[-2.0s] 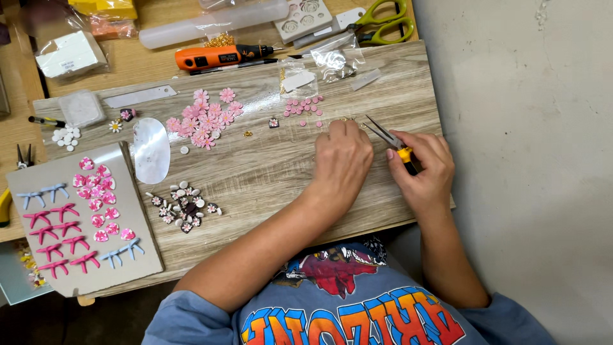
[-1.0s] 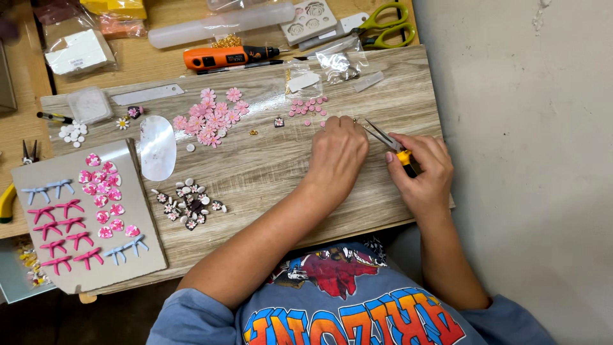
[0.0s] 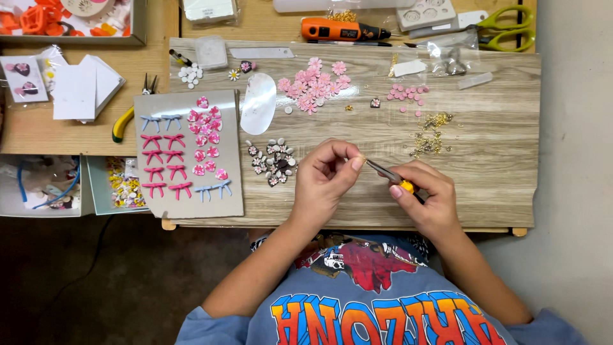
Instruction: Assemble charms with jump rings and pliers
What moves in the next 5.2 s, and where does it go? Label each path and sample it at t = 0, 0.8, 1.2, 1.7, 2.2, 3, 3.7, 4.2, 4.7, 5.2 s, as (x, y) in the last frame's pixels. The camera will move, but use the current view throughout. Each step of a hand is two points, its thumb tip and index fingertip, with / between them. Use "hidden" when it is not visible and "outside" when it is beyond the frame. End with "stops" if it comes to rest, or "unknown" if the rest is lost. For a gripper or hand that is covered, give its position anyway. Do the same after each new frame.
yellow-handled needle-nose pliers: (398, 180) (470, 152) (486, 153) (476, 159) (460, 163) (467, 162) (476, 159) (472, 159) (465, 179) (451, 198)
small gold jump ring: (365, 159) hidden hidden hidden hidden hidden hidden hidden (440, 148) (443, 150)
left hand: (360, 160)/(358, 159) (413, 162)/(406, 158) (423, 153)/(422, 145) (413, 140)/(415, 134) (410, 138)/(410, 136) (415, 139)/(430, 131) (416, 144)/(431, 136) (414, 141)/(426, 133) (438, 147)/(444, 135) (442, 155)/(447, 143)
right hand: (390, 185)/(385, 175) (461, 155)/(463, 145) (475, 154)/(480, 145) (468, 165)/(473, 150) (456, 168)/(457, 153) (463, 168)/(465, 152) (472, 164)/(476, 147) (468, 165)/(471, 150) (462, 186)/(449, 176) (461, 192)/(432, 201)

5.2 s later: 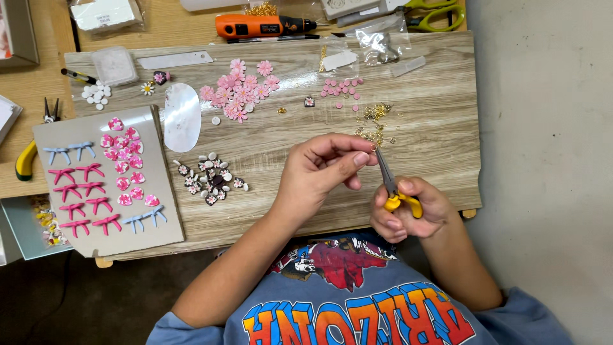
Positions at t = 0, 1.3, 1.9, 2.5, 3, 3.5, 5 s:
yellow-handled needle-nose pliers: (393, 194) (413, 182) (388, 185) (382, 182) (379, 182) (379, 181) (388, 203)
small gold jump ring: (374, 148) (371, 172) (377, 159) (371, 145) (364, 144) (361, 141) (372, 168)
left hand: (366, 158)/(371, 144) (365, 171)/(365, 165) (366, 165)/(368, 157) (360, 156)/(362, 146) (350, 147)/(355, 149) (350, 149)/(352, 146) (361, 178)/(362, 168)
right hand: (402, 186)/(374, 199) (397, 183)/(399, 160) (381, 188)/(366, 186) (380, 187)/(363, 191) (377, 186)/(363, 192) (377, 185)/(363, 192) (391, 210)/(370, 215)

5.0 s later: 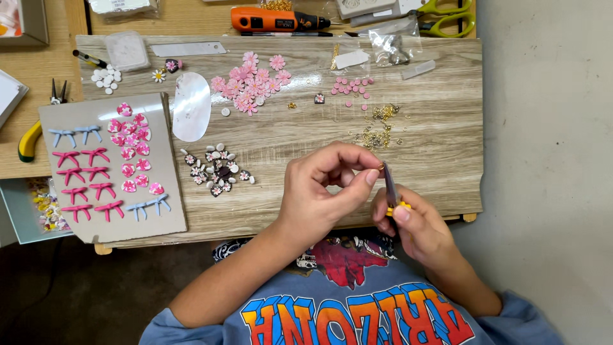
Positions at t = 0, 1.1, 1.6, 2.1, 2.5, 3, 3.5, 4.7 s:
yellow-handled needle-nose pliers: (395, 201) (402, 178) (382, 173) (379, 176) (372, 184) (367, 178) (375, 138) (360, 161)
small gold jump ring: (382, 166) (374, 154) (344, 153) (340, 157) (332, 162) (328, 154) (330, 111) (319, 129)
dark square flower charm: (319, 98) (319, 98) (319, 98) (319, 98) (319, 98) (319, 98) hidden (311, 132)
left hand: (372, 174)/(374, 164) (363, 158)/(369, 154) (340, 156)/(342, 154) (334, 160)/(336, 155) (323, 164)/(327, 162) (305, 170)/(293, 171) (321, 109)/(315, 91) (306, 133)/(308, 121)
right hand: (398, 209)/(375, 214) (392, 182)/(385, 172) (371, 176)/(372, 168) (369, 180)/(369, 168) (361, 187)/(361, 182) (359, 180)/(359, 179) (369, 147)/(371, 139) (354, 167)/(349, 178)

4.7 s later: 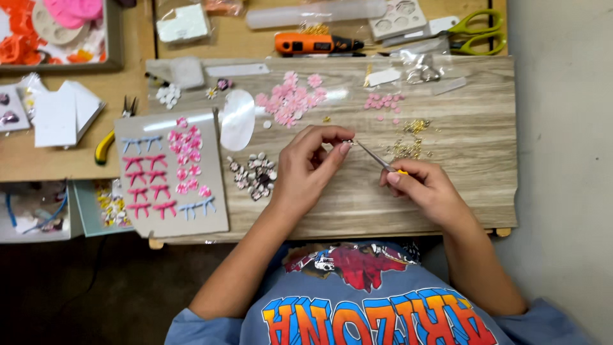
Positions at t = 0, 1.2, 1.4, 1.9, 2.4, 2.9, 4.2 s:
yellow-handled needle-nose pliers: (394, 171) (368, 200) (368, 192) (358, 174) (329, 150) (355, 159) (380, 188)
small gold jump ring: (354, 140) (342, 166) (339, 166) (331, 154) (302, 132) (330, 141) (360, 165)
dark square flower charm: (349, 143) (335, 169) (333, 169) (333, 158) (305, 138) (330, 145) (357, 168)
small white round stud: (267, 124) (267, 124) (267, 124) hidden hidden hidden (341, 150)
left hand: (346, 144)/(348, 133) (321, 173)/(331, 163) (320, 173)/(327, 162) (290, 165)/(292, 144) (249, 135)/(255, 133) (282, 133)/(279, 128) (332, 154)/(346, 143)
right hand: (388, 177)/(383, 187) (373, 200)/(360, 214) (365, 199)/(358, 205) (345, 181)/(341, 172) (319, 153)/(320, 151) (341, 162)/(340, 157) (371, 194)/(363, 192)

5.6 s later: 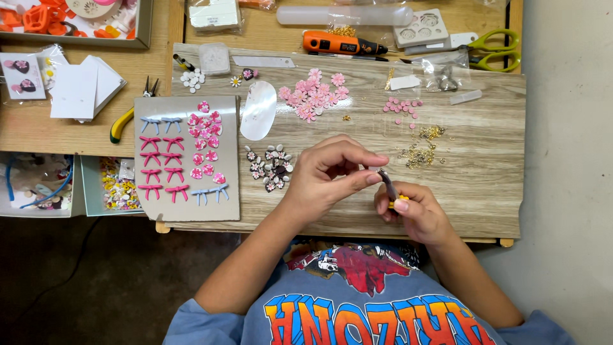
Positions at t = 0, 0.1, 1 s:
small gold jump ring: (380, 170) (380, 169) (378, 157)
dark square flower charm: (384, 176) (385, 176) (381, 163)
left hand: (380, 176)/(380, 156) (380, 177)/(380, 157) (368, 166)/(369, 152)

